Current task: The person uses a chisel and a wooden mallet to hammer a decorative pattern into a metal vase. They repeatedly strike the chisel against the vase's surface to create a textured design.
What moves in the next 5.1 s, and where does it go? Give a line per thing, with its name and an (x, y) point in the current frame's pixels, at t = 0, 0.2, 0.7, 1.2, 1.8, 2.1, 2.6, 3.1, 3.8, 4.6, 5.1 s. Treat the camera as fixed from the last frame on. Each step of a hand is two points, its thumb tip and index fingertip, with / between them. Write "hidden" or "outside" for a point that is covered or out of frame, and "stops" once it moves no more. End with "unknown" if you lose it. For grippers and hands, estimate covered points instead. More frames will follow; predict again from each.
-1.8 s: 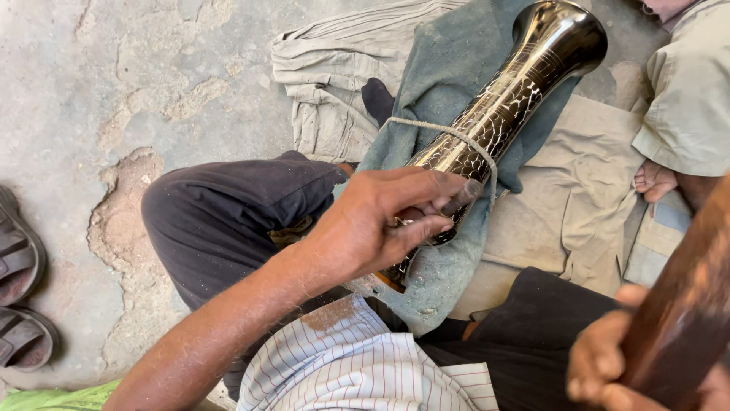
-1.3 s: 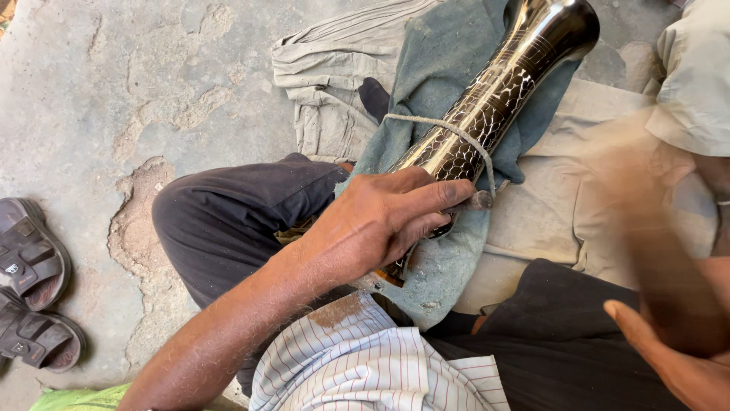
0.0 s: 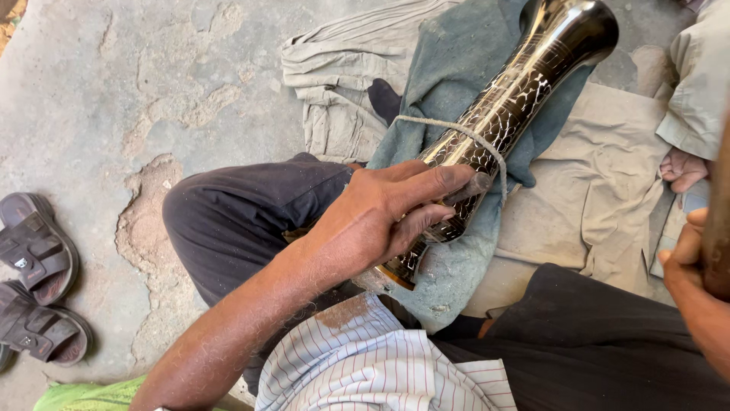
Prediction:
engraved dark metal vase: (493, 132) (493, 132) (493, 132) (493, 132) (493, 132) (493, 132) (493, 132) (471, 146) (479, 136) stops
small metal chisel: (465, 191) (467, 197) (471, 204) (453, 247) (475, 201) (498, 201) (484, 195) (396, 105) (480, 212) (491, 238) (491, 244)
wooden stick mallet: (719, 223) (696, 189) (720, 236) (658, 258) (650, 282) (626, 266) (603, 256) (504, 223) (613, 338) (639, 352) (643, 371)
left hand: (450, 210)/(473, 176) (451, 217)/(473, 180) (450, 220)/(477, 186) (459, 274)/(461, 196) (482, 234)/(475, 163) (508, 242)/(485, 158) (496, 229)/(488, 154) (414, 126)/(413, 96) (463, 232)/(490, 201) (458, 247)/(501, 229) (441, 246)/(502, 234)
right hand: (678, 281)/(682, 260) (689, 268)/(683, 250) (631, 280)/(633, 246) (572, 298)/(597, 248) (588, 293)/(618, 252) (567, 282)/(586, 240) (538, 280)/(562, 240) (461, 265)/(470, 217) (559, 322)/(605, 262) (558, 357)/(584, 339) (549, 360)/(577, 335)

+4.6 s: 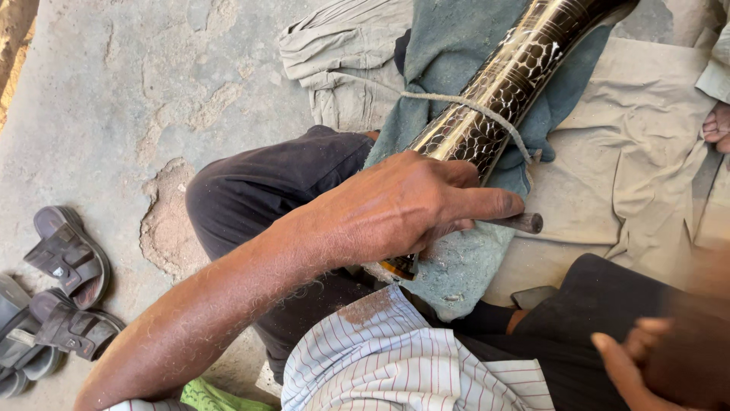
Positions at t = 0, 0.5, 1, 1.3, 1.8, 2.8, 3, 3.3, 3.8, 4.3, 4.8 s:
small metal chisel: (511, 220) (512, 227) (485, 181) (496, 199) (499, 206) (476, 180) (470, 179) (474, 184) (451, 165) (452, 161) (450, 169)
wooden stick mallet: (696, 337) (702, 359) (725, 370) (729, 337) outside outside (650, 192) (704, 186) outside outside (714, 167)
left hand: (474, 233)/(522, 209) (455, 233)/(524, 214) (467, 212)/(496, 170) (470, 218)/(508, 181) (470, 220)/(514, 186) (454, 201)/(484, 157) (453, 197)/(484, 149) (453, 203)/(486, 161) (442, 191)/(463, 143) (436, 195)/(459, 144) (433, 196)/(463, 146)
right hand: (598, 344)/(628, 324) (588, 349)/(620, 320) (611, 326)/(642, 299) (616, 315)/(643, 287) (622, 313)/(646, 285) (683, 272)/(696, 244) (687, 261)/(703, 239) (699, 260)/(714, 237) (707, 252)/(720, 226) (723, 222)/outside (727, 229)/outside

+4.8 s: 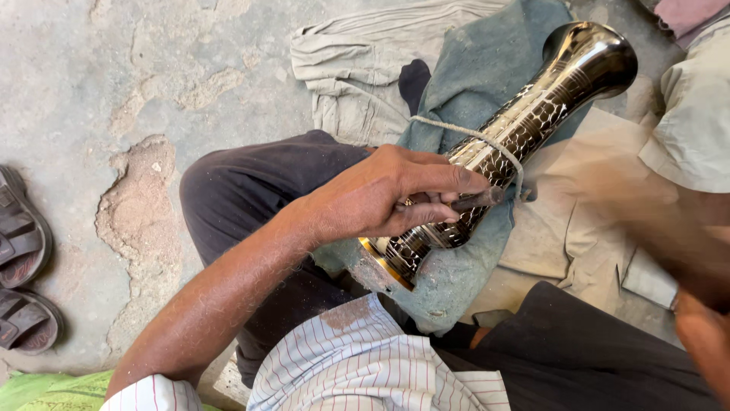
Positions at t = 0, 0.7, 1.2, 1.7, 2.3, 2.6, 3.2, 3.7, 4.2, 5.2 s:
engraved dark metal vase: (500, 146) (500, 146) (500, 146) (500, 146) (513, 152) stops
small metal chisel: (474, 200) (465, 173) (462, 180) (450, 181) (479, 163) (512, 233) (519, 243) (515, 246) (515, 248) (508, 224)
wooden stick mallet: (650, 228) (638, 178) (613, 189) (597, 195) (525, 226) (654, 265) (659, 323) (655, 323) (641, 378) (687, 319)
left hand: (456, 221)/(488, 182) (450, 206)/(475, 156) (446, 207)/(473, 160) (437, 197)/(458, 166) (480, 197)/(491, 160) (489, 248)/(515, 221) (491, 251)/(526, 232) (486, 252)/(526, 234) (496, 255)/(533, 229) (488, 239)/(516, 210)
right hand: (655, 280)/(665, 254) (668, 257)/(677, 227) (679, 258)/(687, 217) (650, 263)/(657, 227) (488, 279)/(495, 246) (570, 324)/(592, 304) (575, 351)/(597, 328) (572, 353)/(606, 329) (582, 350)/(613, 330) (595, 326)/(620, 304)

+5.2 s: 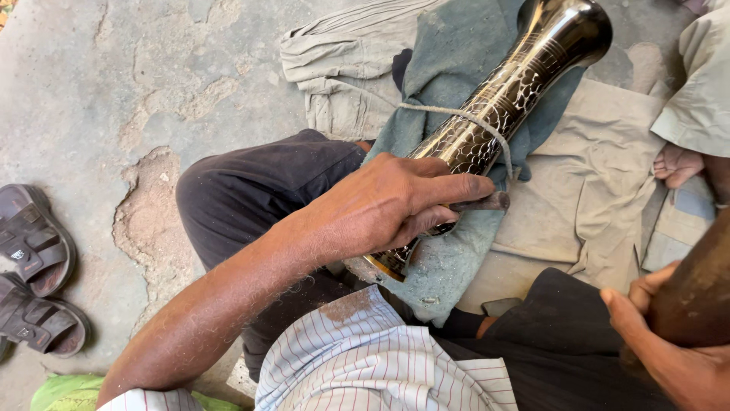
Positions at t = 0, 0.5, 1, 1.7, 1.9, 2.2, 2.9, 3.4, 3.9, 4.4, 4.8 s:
small metal chisel: (481, 202) (482, 212) (452, 172) (453, 185) (453, 189) (457, 192) (444, 170) (445, 181) (425, 163) (424, 160) (428, 167)
wooden stick mallet: (690, 291) (680, 334) (680, 346) (611, 181) (578, 206) (686, 187) (695, 169) (669, 138) (627, 132) (591, 126) (633, 113)
left hand: (462, 219)/(490, 187) (457, 223)/(489, 198) (439, 202)/(454, 159) (438, 209)/(457, 168) (439, 210)/(461, 168) (439, 213)/(464, 177) (434, 202)/(453, 154) (432, 207)/(453, 163) (421, 193)/(432, 153) (419, 195)/(430, 144) (419, 199)/(435, 151)
right hand: (594, 304)/(619, 280) (635, 284)/(620, 292) (634, 281)/(641, 267) (650, 238)/(646, 217) (648, 244)/(643, 225) (644, 245)/(641, 226) (642, 207)/(643, 188) (641, 218)/(643, 198) (639, 188)/(643, 166) (632, 195)/(639, 172) (630, 208)/(637, 183)

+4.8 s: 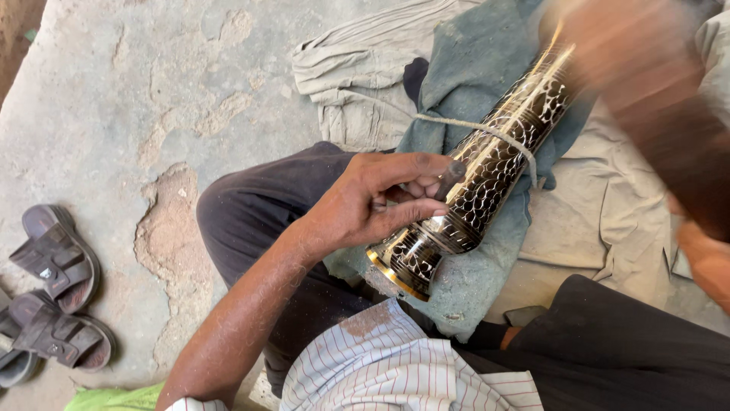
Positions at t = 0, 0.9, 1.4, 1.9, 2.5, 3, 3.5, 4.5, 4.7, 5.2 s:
small metal chisel: (447, 183) (416, 121) (514, 235) (525, 248) (516, 254) (519, 249) (500, 226) (513, 235) (514, 238) (500, 212)
wooden stick mallet: (656, 114) (557, 222) (635, 253) (601, 312) (574, 311) (587, 301) (676, 263) (684, 284) (674, 300) (694, 349)
left hand: (439, 215)/(455, 166) (430, 136)/(423, 100) (497, 252)/(516, 224) (496, 258)/(530, 235) (498, 261)/(533, 241) (494, 258)/(523, 238) (485, 247)/(507, 207) (491, 251)/(521, 220) (489, 253)/(521, 224) (482, 235)/(507, 195)
right hand: (656, 213)/(662, 187) (509, 286)/(504, 239) (564, 320)/(579, 292) (583, 358)/(622, 330) (576, 356)/(605, 333) (567, 359)/(588, 341) (598, 341)/(620, 320) (603, 336)/(622, 314) (605, 344)/(631, 313) (642, 321)/(663, 296)

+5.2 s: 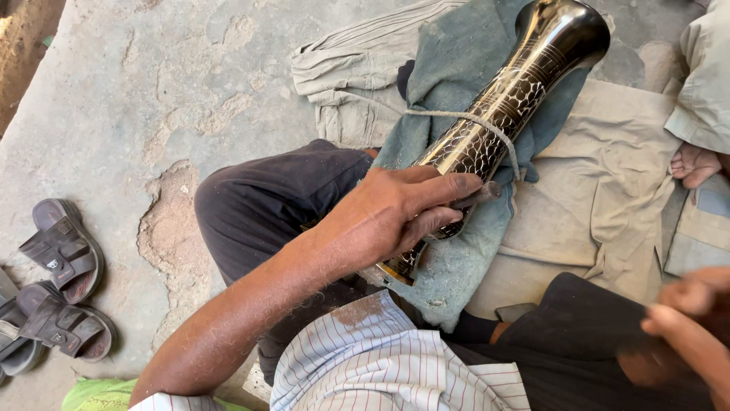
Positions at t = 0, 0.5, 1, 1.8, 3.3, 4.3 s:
small metal chisel: (477, 195) (482, 203) (480, 208) (454, 178) (452, 176) (409, 120)
wooden stick mallet: (684, 342) (668, 247) (616, 241) (729, 211) (640, 162) (571, 222)
left hand: (460, 218)/(483, 179) (463, 221)/(488, 187) (463, 223)/(495, 188) (445, 207)/(460, 158) (437, 207)/(458, 156) (425, 134)/(417, 95)
right hand: (633, 316)/(653, 291) (661, 288)/(676, 264) (656, 280)/(651, 258) (672, 250)/(685, 246) (672, 243)/(678, 220) (509, 278)/(517, 242)

